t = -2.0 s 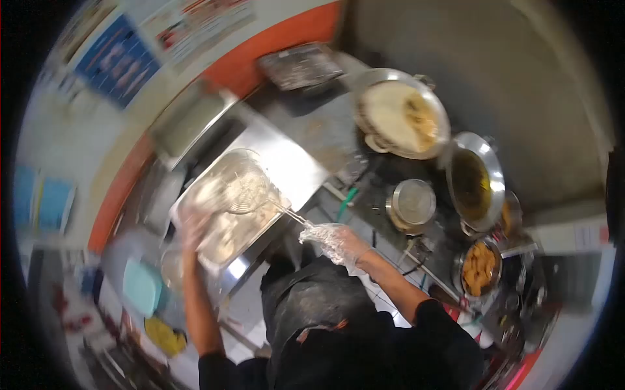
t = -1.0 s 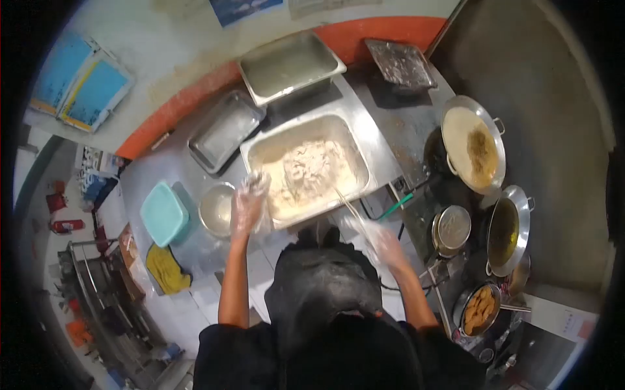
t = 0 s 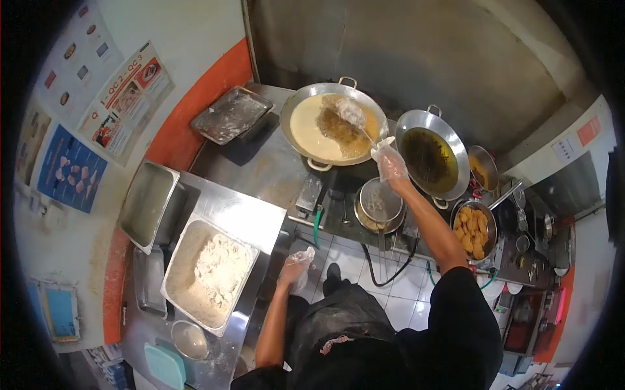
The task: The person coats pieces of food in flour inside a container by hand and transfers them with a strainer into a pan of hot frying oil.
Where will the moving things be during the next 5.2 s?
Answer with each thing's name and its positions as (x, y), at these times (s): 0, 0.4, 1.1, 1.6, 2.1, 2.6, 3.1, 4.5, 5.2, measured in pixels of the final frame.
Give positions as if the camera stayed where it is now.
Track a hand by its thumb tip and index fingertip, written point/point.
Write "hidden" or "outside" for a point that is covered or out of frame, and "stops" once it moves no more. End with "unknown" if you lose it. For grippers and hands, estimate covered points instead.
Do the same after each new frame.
long-handled wire spider strainer: (350, 111) (349, 99) (374, 92) (361, 93) (384, 117) (420, 126) (470, 192) (468, 216) (254, 152)
batch of flour-coated food pieces: (350, 111) (342, 123) hidden hidden hidden hidden hidden hidden hidden
left hand: (311, 258)/(311, 257) (301, 218)/(303, 219) (302, 216)/(303, 215) (258, 285)/(260, 282) (306, 223)/(302, 224) (302, 215)/(305, 216) (295, 211)/(300, 213) (312, 277)/(310, 273) (233, 276)/(219, 270)
right hand: (379, 153)/(375, 150) (392, 136)/(394, 130) (404, 143)/(405, 139) (389, 151)/(384, 148) (406, 176)/(399, 176) (431, 202)/(431, 197) (424, 279)/(429, 272) (425, 290)/(426, 279) (324, 240)/(315, 232)

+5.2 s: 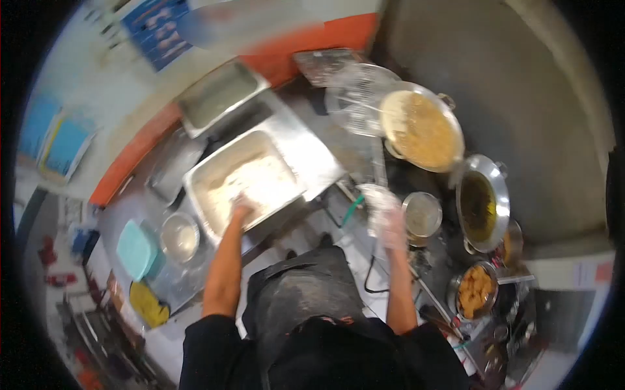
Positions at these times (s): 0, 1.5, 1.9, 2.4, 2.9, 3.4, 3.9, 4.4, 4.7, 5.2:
long-handled wire spider strainer: (363, 99) (233, 178) (239, 185) (235, 178) (261, 143) (438, 113) (445, 102) (440, 95) (377, 70) (237, 168)
batch of flour-coated food pieces: hidden (229, 179) (237, 181) (234, 174) (258, 146) (438, 113) (414, 118) hidden hidden hidden
batch of flour-coated food pieces: hidden hidden hidden hidden hidden hidden hidden hidden (257, 182) (236, 166)
left hand: (253, 205)/(242, 193) (216, 173)/(209, 161) (205, 188)/(203, 180) (202, 186)/(210, 182) (223, 199)/(220, 191) (263, 197)/(267, 197) (282, 198)/(254, 172) (275, 194)/(276, 164) (263, 192)/(266, 179) (235, 181)/(224, 161)
right hand: (379, 211)/(374, 199) (279, 227)/(278, 238) (289, 225)/(288, 233) (286, 213)/(291, 227) (332, 201)/(319, 208) (435, 162)/(435, 162) (453, 153)/(456, 145) (441, 164)/(440, 158) (399, 176)/(395, 168) (296, 219)/(290, 213)

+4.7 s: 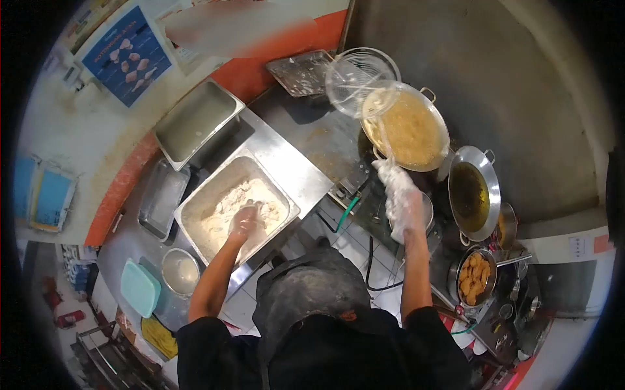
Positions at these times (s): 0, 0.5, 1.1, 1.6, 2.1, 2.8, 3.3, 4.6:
long-handled wire spider strainer: (362, 83) (228, 204) (236, 213) (246, 200) (391, 122) (421, 75) (213, 165) (397, 122)
batch of flour-coated food pieces: (248, 207) (227, 202) (232, 208) (244, 204) (389, 128) hidden hidden hidden
batch of flour-coated food pieces: hidden hidden hidden hidden hidden hidden (215, 204) (388, 128)
left hand: (256, 216)/(257, 202) (228, 215)/(213, 196) (202, 232)/(198, 225) (217, 227)/(209, 221) (254, 210)/(229, 207) (263, 205)/(255, 191) (223, 210)/(217, 203) (269, 228)/(241, 210)
right hand: (394, 193)/(389, 184) (296, 251)/(289, 244) (293, 241)/(294, 248) (317, 241)/(312, 246) (425, 181)/(421, 180) (433, 154)/(437, 143) (295, 242)/(288, 231) (428, 200)/(419, 197)

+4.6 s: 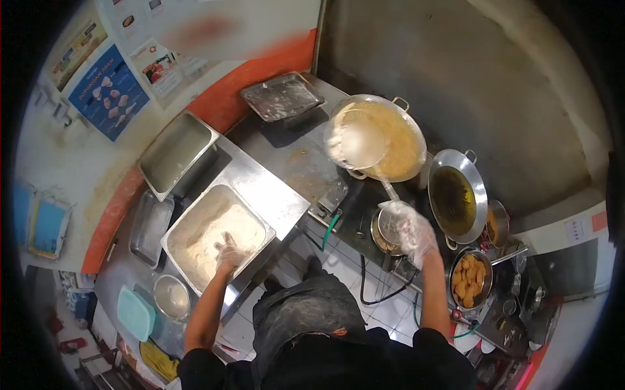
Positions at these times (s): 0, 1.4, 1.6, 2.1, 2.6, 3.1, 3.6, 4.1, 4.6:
long-handled wire spider strainer: (357, 136) (202, 237) (200, 242) (206, 251) (286, 157) (394, 113) (262, 152) (211, 241) (215, 231)
batch of flour-coated food pieces: hidden (215, 229) (206, 240) (208, 246) (288, 168) (362, 142) hidden hidden hidden
left hand: (252, 251)/(225, 235) (204, 240)/(200, 231) (182, 248)/(183, 241) (184, 273)/(183, 267) (245, 251)/(242, 229) (249, 246)/(250, 244) (201, 243)/(205, 238) (174, 236)/(174, 229) (196, 249)/(194, 242)
right hand: (397, 209)/(388, 207) (262, 281)/(256, 282) (258, 281)/(253, 284) (260, 282)/(262, 289) (351, 235)/(346, 236) (407, 171)/(411, 162) (316, 227)/(314, 219) (270, 292)/(267, 287) (291, 281)/(286, 280)

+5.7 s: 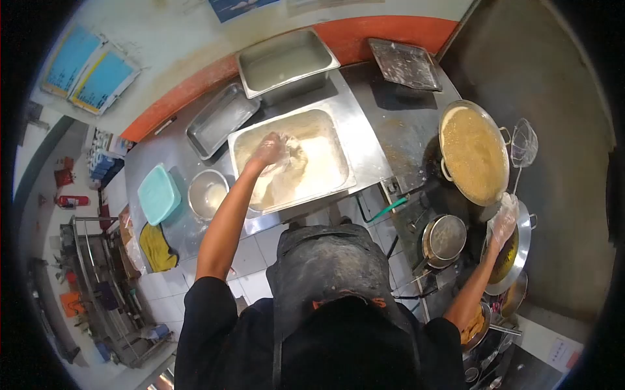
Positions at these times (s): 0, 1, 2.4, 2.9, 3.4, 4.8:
left hand: (289, 149)/(283, 141) (285, 176)/(285, 158) (258, 256)/(270, 250) (322, 302)/(320, 293) (264, 273)/(260, 266) (216, 340)/(219, 334)
right hand: (506, 202)/(507, 197) (481, 222)/(489, 212) (262, 283)/(263, 265) (327, 343)/(329, 332) (422, 279)/(421, 277) (327, 304)/(329, 291)

